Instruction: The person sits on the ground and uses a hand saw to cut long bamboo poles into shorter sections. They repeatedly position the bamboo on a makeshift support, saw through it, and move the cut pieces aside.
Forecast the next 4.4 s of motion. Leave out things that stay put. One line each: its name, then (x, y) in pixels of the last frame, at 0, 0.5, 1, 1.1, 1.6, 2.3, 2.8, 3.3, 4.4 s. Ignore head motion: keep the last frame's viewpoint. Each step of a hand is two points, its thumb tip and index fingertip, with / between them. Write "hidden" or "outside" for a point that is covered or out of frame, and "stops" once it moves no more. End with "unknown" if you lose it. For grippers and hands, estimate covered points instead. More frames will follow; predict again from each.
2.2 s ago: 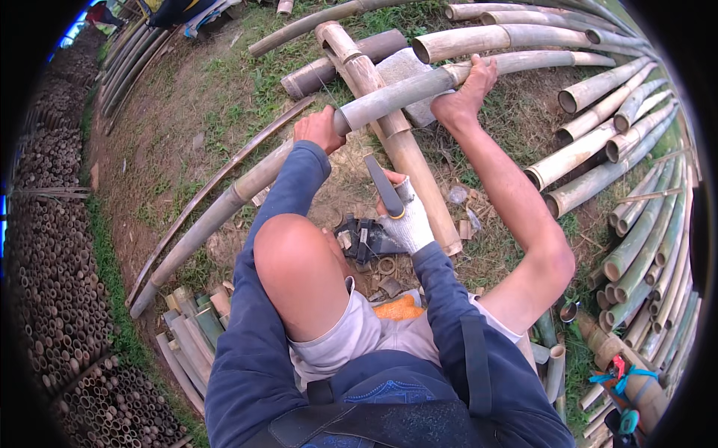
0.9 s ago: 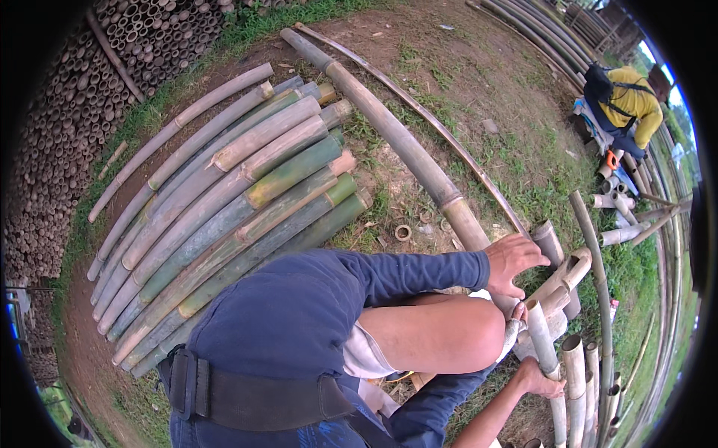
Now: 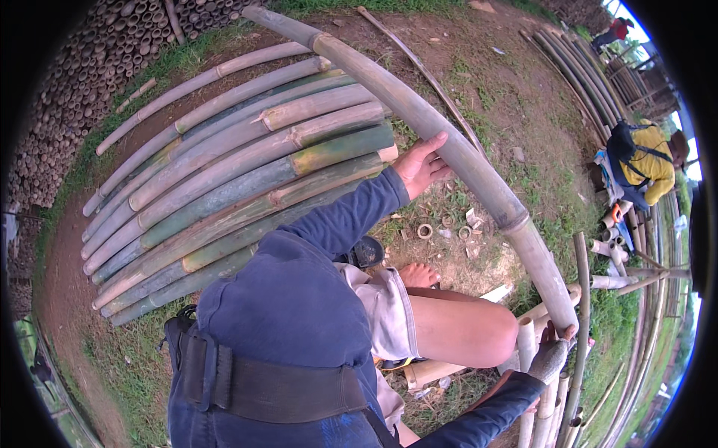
thick pale bamboo section: (449, 140) (277, 135) (231, 168) (230, 170) (260, 140) hidden hidden hidden hidden
grey-tan bamboo length: (527, 364) (527, 364) (527, 364) (527, 364) (527, 364) (527, 364) (527, 364) (519, 406) outside
left hand: (441, 134)/(448, 136) (215, 143)/(223, 145) (172, 192)/(183, 200) (181, 192)/(190, 206) (192, 171)/(205, 192) (499, 187)/(497, 170) (507, 321)/(539, 314) (496, 323)/(518, 319) (577, 309)/(620, 331)
right hand: (576, 327)/(569, 322) (488, 116)/(487, 126) (362, 111)/(365, 108) (364, 129)/(364, 120) (423, 185)/(427, 175) (560, 309)/(577, 291) (492, 389)/(494, 390) (524, 413)/(513, 404) outside

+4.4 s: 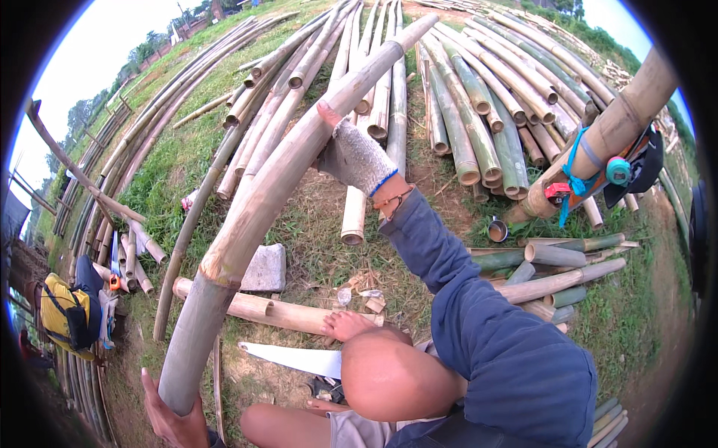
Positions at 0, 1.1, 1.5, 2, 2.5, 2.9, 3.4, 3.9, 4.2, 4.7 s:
grey-tan bamboo length: (280, 168) (413, 95) (466, 87) stops
green and yellow bamboo piece: hidden hidden hidden hidden (476, 85) (485, 80) (515, 116) (523, 125) (525, 130) (535, 177)
left hand: (188, 392)/(139, 369) (420, 195)/(380, 54) (237, 339)/(199, 307) (212, 401)/(191, 389) (239, 444)/(224, 436) (241, 427)/(227, 415) (252, 403)/(234, 386) (258, 381)/(237, 361) (269, 366)/(248, 345) (287, 324)/(273, 303)
right hand: (327, 107)/(307, 112) (465, 115)/(417, 109) (491, 110)/(507, 107) (489, 102)/(493, 105) (487, 96)/(495, 102) (505, 110)/(510, 105) (542, 192)/(550, 180) (556, 175)/(531, 179) (548, 175)/(526, 186) (539, 298)/(542, 275)

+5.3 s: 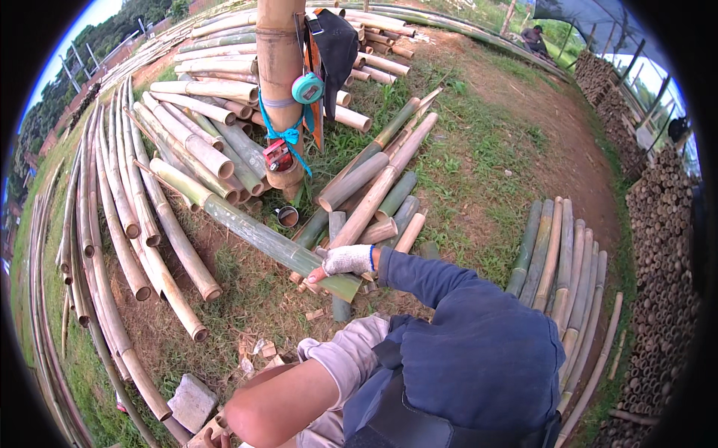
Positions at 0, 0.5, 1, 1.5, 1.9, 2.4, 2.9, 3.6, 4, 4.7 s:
green and yellow bamboo piece: (247, 227) (320, 262) (332, 266) (331, 216) (318, 214) (353, 176) (377, 155) stops
left hand: (223, 432)/(209, 425) (218, 424)/(207, 417) (226, 429)/(212, 420) (235, 441)/(221, 436) outside outside/(229, 445) outside outside outside outside
right hand: (311, 281)/(316, 281) (426, 296)/(416, 262) (452, 286)/(437, 255) (310, 246)/(307, 216) (315, 227)/(302, 210) (369, 179)/(353, 158) (310, 326)/(292, 317) outside outside outside

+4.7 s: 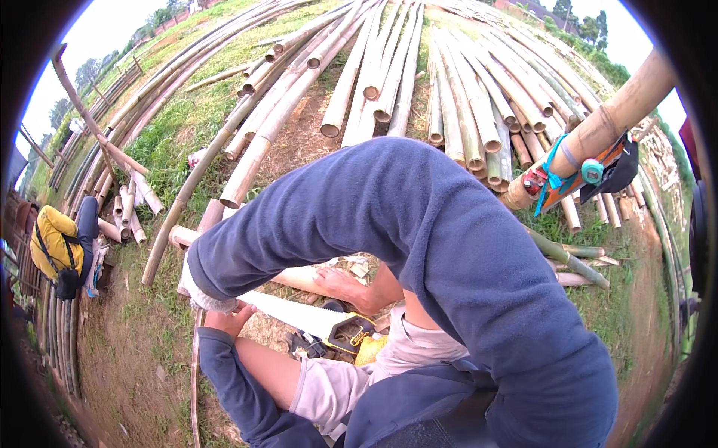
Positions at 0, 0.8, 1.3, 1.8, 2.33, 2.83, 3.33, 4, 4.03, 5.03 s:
long grey-green bamboo pole: (339, 29) (339, 29) (339, 29) (339, 29) (339, 29) (339, 29) (323, 16) (310, 57) (306, 64) (238, 161)
left hand: (254, 309)/(239, 288) (245, 317)/(231, 297) (251, 339)/(236, 317) (249, 295)/(246, 283) (335, 105)/(331, 97) (333, 78)/(321, 69) (325, 70)/(305, 68) (309, 132)/(290, 128) (306, 140)/(287, 134) (251, 360)/(231, 330)
right hand: (223, 301)/(215, 295) (353, 226)/(349, 217) (340, 163)/(339, 149) (355, 110)/(358, 103) (355, 119)/(356, 114) (353, 124)/(353, 120) (354, 129)/(353, 126) (355, 122)/(354, 118) (355, 120)/(354, 116) (264, 164)/(270, 176)

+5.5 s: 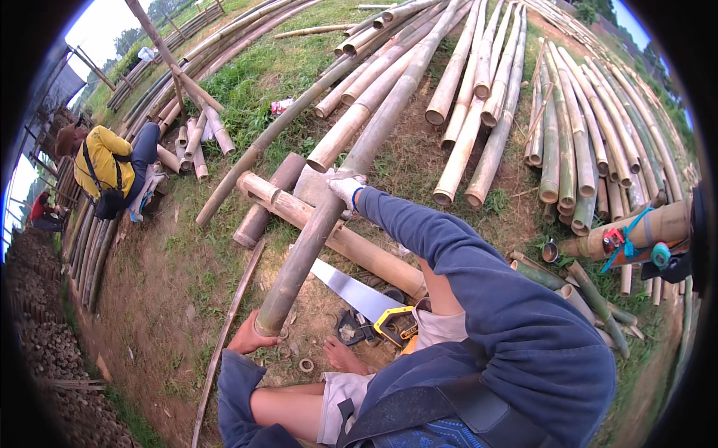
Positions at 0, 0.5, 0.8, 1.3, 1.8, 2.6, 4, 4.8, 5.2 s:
long grey-green bamboo pole: (353, 168) (347, 180) (345, 186) (343, 206) (367, 218) (385, 183) (324, 194) (335, 209) (350, 184)
left hand: (281, 341)/(269, 310) (279, 320)/(260, 292) (236, 310)/(237, 314) (250, 336)/(259, 320) (278, 345)/(283, 326) (365, 275)/(335, 253) (243, 393)/(216, 362) (317, 293)/(282, 251) (322, 287)/(298, 259)
right hand: (327, 177)/(330, 175) (326, 176)/(328, 176) (330, 175)/(334, 176) (346, 171)/(352, 174) (363, 188)/(375, 192) (383, 233)/(381, 212) (280, 259)/(285, 264) (293, 341)/(294, 344) (327, 300)/(320, 299)

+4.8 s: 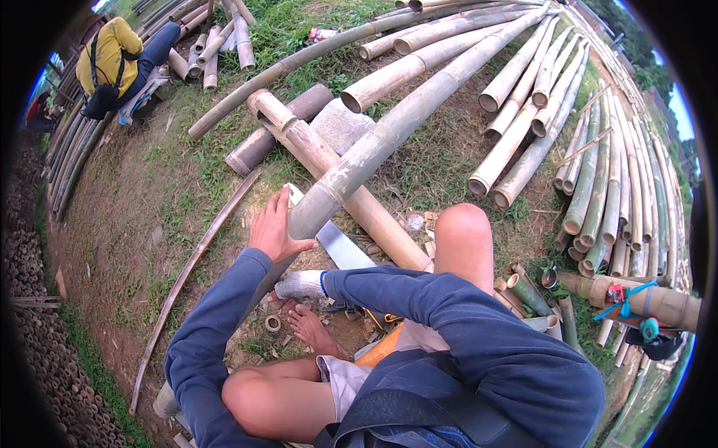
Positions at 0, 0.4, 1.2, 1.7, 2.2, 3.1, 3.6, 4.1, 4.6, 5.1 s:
long grey-green bamboo pole: (365, 157) (389, 137) (350, 160) (276, 231) (312, 197) (337, 174) (352, 165) (331, 174) (310, 205) (305, 215)
thin split bamboo strip: (183, 274) (183, 274) (183, 274) (183, 274) (183, 274) (183, 274) (183, 274) (183, 274) (183, 274) (178, 292)
left hand: (310, 248)/(283, 188) (317, 243)/(297, 202) (234, 320)/(213, 288) (247, 307)/(218, 278) (244, 304)/(217, 282) (245, 305)/(217, 267) (308, 238)/(299, 210) (254, 288)/(254, 255) (238, 246)/(230, 239) (215, 235)/(213, 229)
right hand: (268, 298)/(267, 300) (319, 258)/(308, 254) (261, 290)/(254, 280) (281, 255)/(272, 240) (300, 252)/(272, 229) (363, 125)/(369, 114) (425, 85)/(417, 94) (376, 118)/(382, 128) (380, 118)/(379, 132) (387, 125)/(385, 142)

